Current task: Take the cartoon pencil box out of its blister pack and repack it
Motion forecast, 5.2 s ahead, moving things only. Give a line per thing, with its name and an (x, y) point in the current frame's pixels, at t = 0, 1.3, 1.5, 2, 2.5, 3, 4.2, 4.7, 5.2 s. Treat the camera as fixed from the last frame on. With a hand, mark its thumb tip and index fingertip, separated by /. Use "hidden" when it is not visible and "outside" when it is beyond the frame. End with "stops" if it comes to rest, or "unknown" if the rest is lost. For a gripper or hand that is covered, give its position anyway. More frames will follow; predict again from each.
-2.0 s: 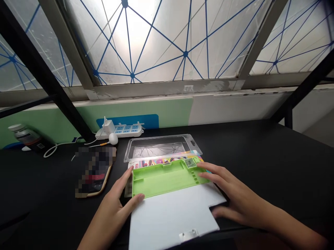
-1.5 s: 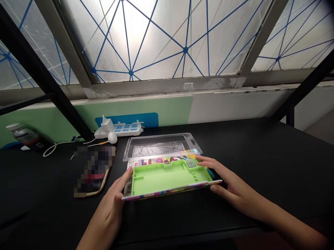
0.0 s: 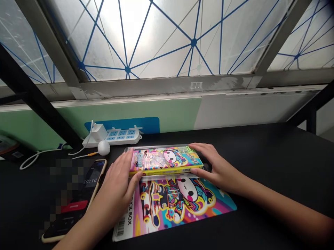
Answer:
cartoon pencil box with green interior: (164, 160) (157, 157) (156, 157) (156, 157) (156, 174) (156, 175) (157, 175) (158, 175) (179, 186)
clear plastic blister tray: (165, 161) (161, 158) (159, 158) (158, 156) (158, 176) (159, 176) (161, 177) (163, 177) (184, 189)
cartoon printed backing card: (172, 200) (182, 210) (183, 211) (207, 189) (215, 178) (233, 176) (238, 175) (229, 175) (229, 182)
left hand: (139, 171)/(135, 148) (156, 175)/(155, 157) (156, 177)/(153, 159) (156, 177)/(153, 163) (160, 178)/(159, 163) (160, 181)/(158, 164) (158, 190)/(159, 164) (160, 197)/(162, 165) (153, 171)/(156, 155)
right hand: (192, 170)/(188, 148) (184, 202)/(181, 184) (182, 195)/(188, 183) (203, 162)/(215, 168) (201, 161)/(200, 161) (213, 159)/(215, 163) (215, 158)/(233, 163) (210, 154)/(226, 162) (213, 167)/(220, 166)

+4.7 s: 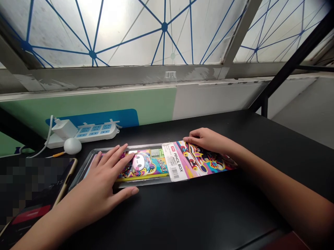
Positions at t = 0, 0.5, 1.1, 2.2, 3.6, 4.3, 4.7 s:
cartoon pencil box with green interior: (131, 165) (147, 172) (110, 179) hidden (151, 174) (151, 172) (151, 167)
clear plastic blister tray: (135, 167) (149, 174) (102, 183) hidden (152, 176) (153, 174) (153, 167)
cartoon printed backing card: (201, 158) (200, 163) (171, 167) (159, 172) (154, 193) (155, 184) (153, 150)
left hand: (133, 186)/(136, 155) (118, 161)/(124, 145) (69, 151)/(104, 139) (112, 150)/(112, 145) (127, 195)/(140, 163) (124, 187)/(142, 161) (132, 177)/(130, 144)
right hand: (181, 140)/(195, 146) (183, 151)/(190, 150) (150, 167)/(155, 149) (174, 159)/(183, 150) (176, 186)/(164, 175) (176, 187)/(167, 150) (177, 171)/(175, 143)

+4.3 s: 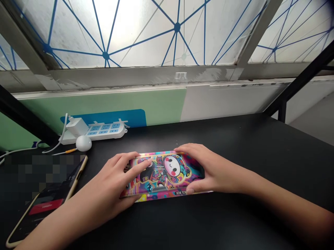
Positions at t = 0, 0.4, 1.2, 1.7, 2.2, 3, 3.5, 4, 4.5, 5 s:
cartoon pencil box with green interior: (160, 174) (161, 169) hidden hidden hidden (142, 168) (146, 170) (144, 159) (152, 156) (152, 156)
clear plastic blister tray: (162, 176) (163, 170) hidden hidden hidden (130, 181) (141, 182) (140, 166) (145, 162) (145, 162)
cartoon printed backing card: (164, 186) (163, 152) (165, 167) (163, 167) (175, 166) (202, 162) (234, 166) (230, 201) (157, 215) (151, 210)
left hand: (131, 187)/(151, 162) (140, 177)/(142, 144) (145, 186)/(149, 175) (149, 190)/(144, 154) (149, 192)/(141, 153) (145, 195)/(140, 153) (135, 190)/(135, 154) (135, 168)/(129, 148) (137, 165)/(133, 148) (136, 172)/(135, 152)
right hand: (186, 191)/(176, 152) (187, 175)/(186, 146) (176, 192)/(166, 170) (182, 219)/(161, 170) (197, 201)/(179, 172) (173, 192)/(156, 165) (211, 172)/(189, 164) (214, 218)/(183, 201) outside/(107, 213) outside/(108, 210)

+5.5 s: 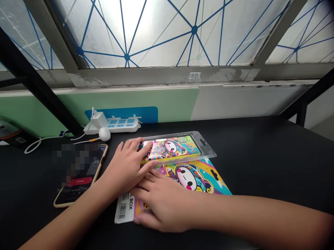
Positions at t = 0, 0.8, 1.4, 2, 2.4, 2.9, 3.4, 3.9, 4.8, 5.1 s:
cartoon pencil box with green interior: (166, 148) (161, 149) (160, 149) (167, 196) (173, 195) (176, 197) (175, 195) (172, 187) (170, 190) (169, 196)
left hand: (154, 159)/(151, 143) (149, 154)/(147, 140) (141, 156)/(140, 143) (134, 216)/(144, 193) (137, 212)/(129, 173) (136, 216)/(119, 171) (133, 211)/(133, 183) (131, 199)/(127, 173) (130, 208)/(131, 174) (116, 207)/(127, 177)
right hand: (133, 221)/(126, 188) (177, 152)/(174, 140) (183, 148)/(181, 141) (207, 201)/(195, 194) (211, 211)/(199, 173) (221, 166)/(206, 171) (212, 192)/(202, 178) (208, 176)/(211, 174) (168, 170)/(165, 170) (188, 230)/(189, 224)

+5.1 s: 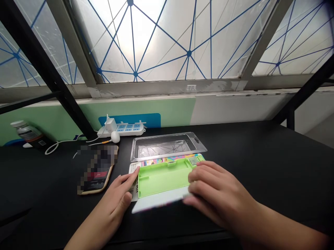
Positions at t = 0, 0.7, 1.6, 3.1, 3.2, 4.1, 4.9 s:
cartoon pencil box with green interior: (172, 179) (176, 178) (166, 135) (152, 147) (152, 147) (155, 162) (155, 163)
clear plastic blister tray: (167, 146) (167, 146) (167, 146) (156, 144) (155, 144) (160, 158) (162, 158)
cartoon printed backing card: (167, 163) (167, 163) (167, 163) (185, 181) (190, 186) (220, 162) (219, 164)
left hand: (132, 189)/(138, 169) (128, 201)/(139, 171) (150, 145)/(140, 130) (155, 160)/(153, 144) (153, 159)/(152, 145) (158, 168)/(158, 154) (160, 167)/(160, 154)
right hand: (186, 198)/(187, 195) (218, 177)/(206, 165) (192, 141)/(190, 130) (184, 167)/(187, 162) (185, 167)/(192, 165) (195, 150)/(196, 151) (197, 150)/(204, 151)

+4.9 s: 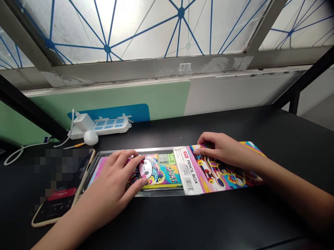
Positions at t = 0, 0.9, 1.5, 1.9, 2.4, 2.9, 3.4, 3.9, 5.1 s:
cartoon pencil box with green interior: (139, 172) (158, 176) hidden hidden hidden (159, 149) (149, 169) (159, 169) (160, 159)
clear plastic blister tray: (142, 173) (157, 179) hidden hidden hidden (159, 147) (151, 169) (160, 172) (161, 159)
cartoon printed backing card: (220, 167) (217, 169) (167, 176) (173, 175) (172, 176) (162, 164) (152, 179) (162, 190) (162, 149)
left hand: (144, 178)/(145, 159) (93, 149)/(115, 141) (107, 152)/(111, 144) (123, 160)/(116, 140) (123, 156)/(123, 146) (100, 150)/(110, 156) (57, 155)/(99, 169) (138, 185)/(143, 157) (129, 164)/(127, 146)
right hand: (193, 150)/(201, 149) (192, 163)/(194, 151) (133, 175)/(141, 154) (182, 151)/(185, 143) (180, 148)/(193, 152) (187, 160)/(207, 151) (196, 169)/(192, 169) (190, 182)/(169, 167) (186, 162)/(184, 142)

